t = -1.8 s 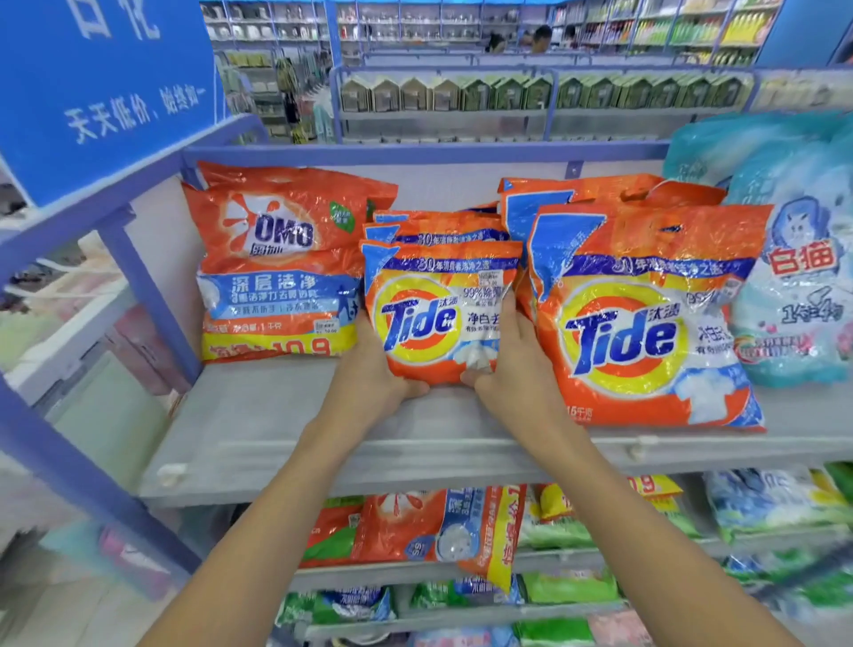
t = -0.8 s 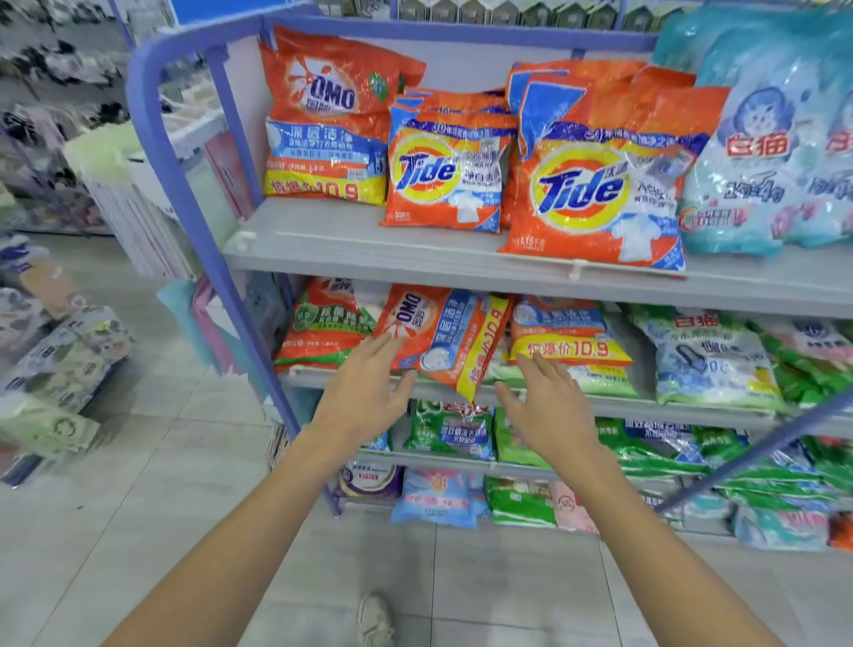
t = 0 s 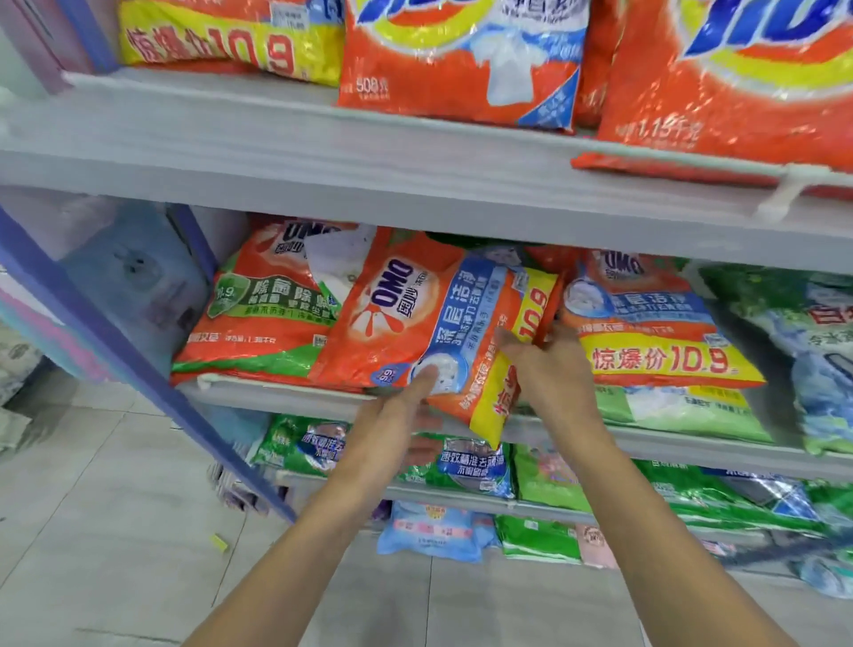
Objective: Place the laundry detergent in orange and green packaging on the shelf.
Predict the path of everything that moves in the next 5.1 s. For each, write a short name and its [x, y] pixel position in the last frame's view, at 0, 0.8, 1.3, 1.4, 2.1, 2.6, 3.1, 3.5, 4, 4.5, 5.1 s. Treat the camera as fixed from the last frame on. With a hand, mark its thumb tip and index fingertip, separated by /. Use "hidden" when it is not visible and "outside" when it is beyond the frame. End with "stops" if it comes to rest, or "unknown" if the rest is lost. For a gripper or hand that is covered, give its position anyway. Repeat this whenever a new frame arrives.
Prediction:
orange and blue OMO detergent bag: [437, 331] [382, 406] [320, 458] [298, 468] outside outside outside outside outside outside outside
left hand: [436, 367]/[436, 401] [352, 464]/[347, 424] [264, 565]/[263, 457] [216, 567]/[225, 450] unknown
right hand: [498, 325]/[515, 320] [468, 456]/[448, 403] [431, 534]/[394, 451] [424, 543]/[386, 463] unknown

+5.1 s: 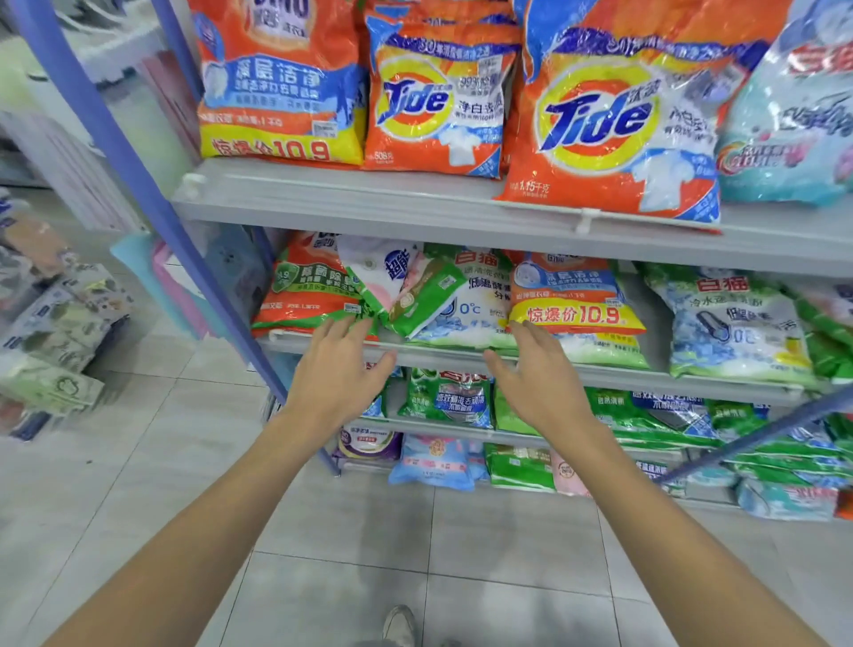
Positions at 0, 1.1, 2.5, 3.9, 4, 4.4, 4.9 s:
white and green soap powder bag: [403, 280] [413, 287] outside outside outside outside outside
left hand: [392, 350]/[366, 318] [405, 278]/[359, 281] outside outside outside outside outside
right hand: [492, 350]/[518, 321] [466, 333]/[477, 313] outside outside outside outside outside

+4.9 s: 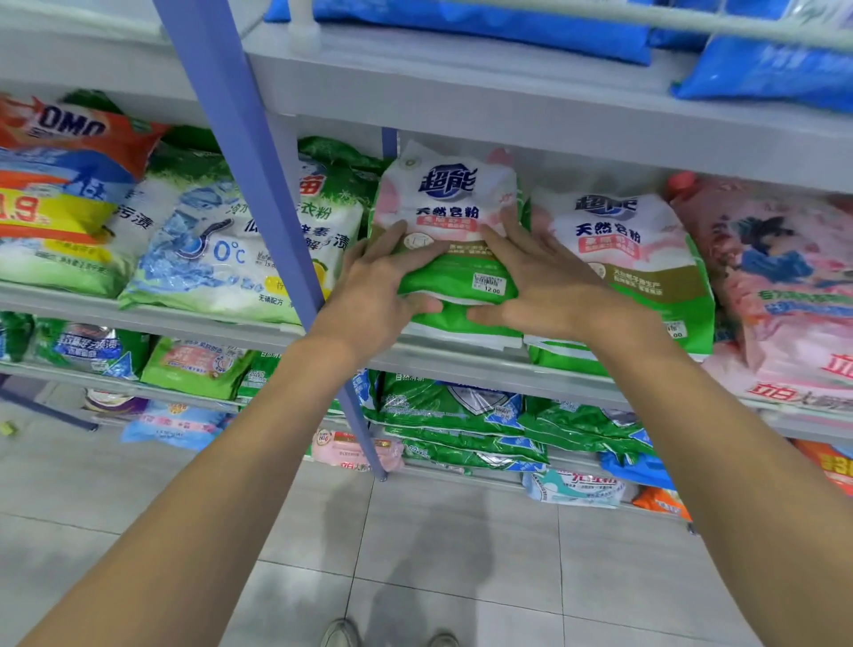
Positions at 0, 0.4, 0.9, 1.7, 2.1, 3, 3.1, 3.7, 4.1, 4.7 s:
orange and blue OMO detergent bag: [60, 173] [60, 173] [60, 173] [60, 173] [60, 173] [19, 234] [0, 246] outside outside outside
left hand: [436, 302]/[442, 239] [432, 316]/[436, 243] [414, 398]/[390, 323] outside outside outside outside outside outside unknown
right hand: [465, 308]/[479, 217] [474, 317]/[503, 245] [458, 392]/[490, 325] outside/[80, 320] outside/[29, 244] [4, 255]/[65, 245] outside/[45, 243] outside outside outside

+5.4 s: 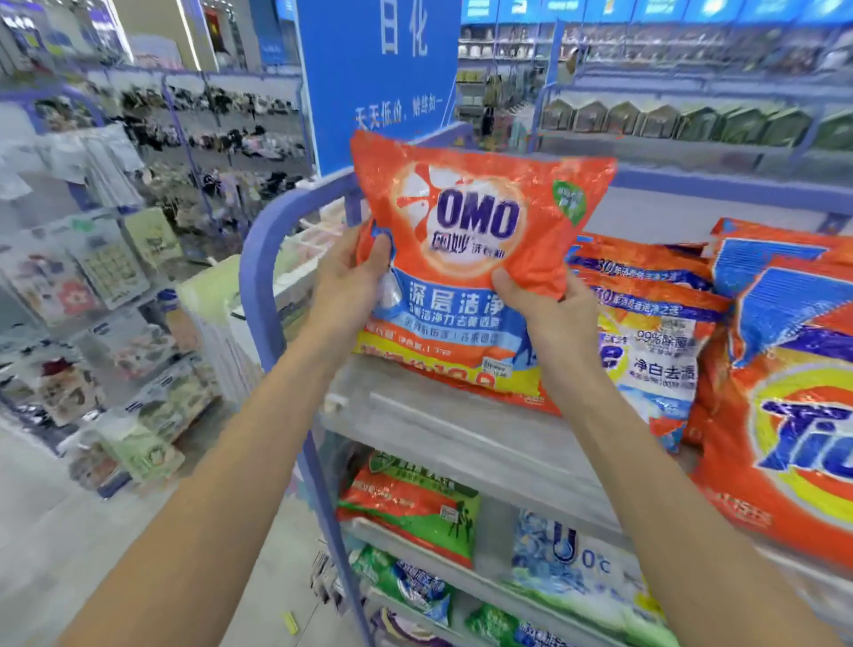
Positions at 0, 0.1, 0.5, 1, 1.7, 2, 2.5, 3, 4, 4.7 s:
orange and blue OMO detergent bag: [467, 273] [454, 292] [443, 318] [436, 318] [430, 309] stops
left hand: [388, 241]/[401, 238] [382, 267]/[391, 265] [365, 282]/[371, 292] [382, 349]/[364, 313] outside/[399, 599] outside outside unknown
right hand: [489, 278]/[502, 269] [469, 305]/[480, 298] [458, 318]/[474, 309] [467, 366]/[490, 346] outside outside outside unknown

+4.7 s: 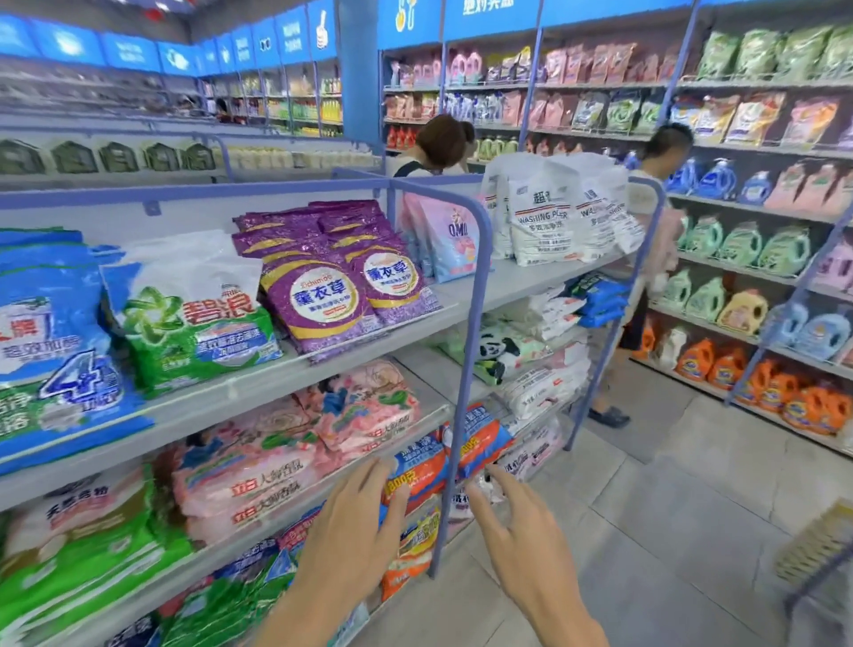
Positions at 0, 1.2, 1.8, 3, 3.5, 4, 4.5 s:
left hand: [407, 480]/[398, 450] outside unknown
right hand: [472, 479]/[480, 457] outside outside outside outside outside outside

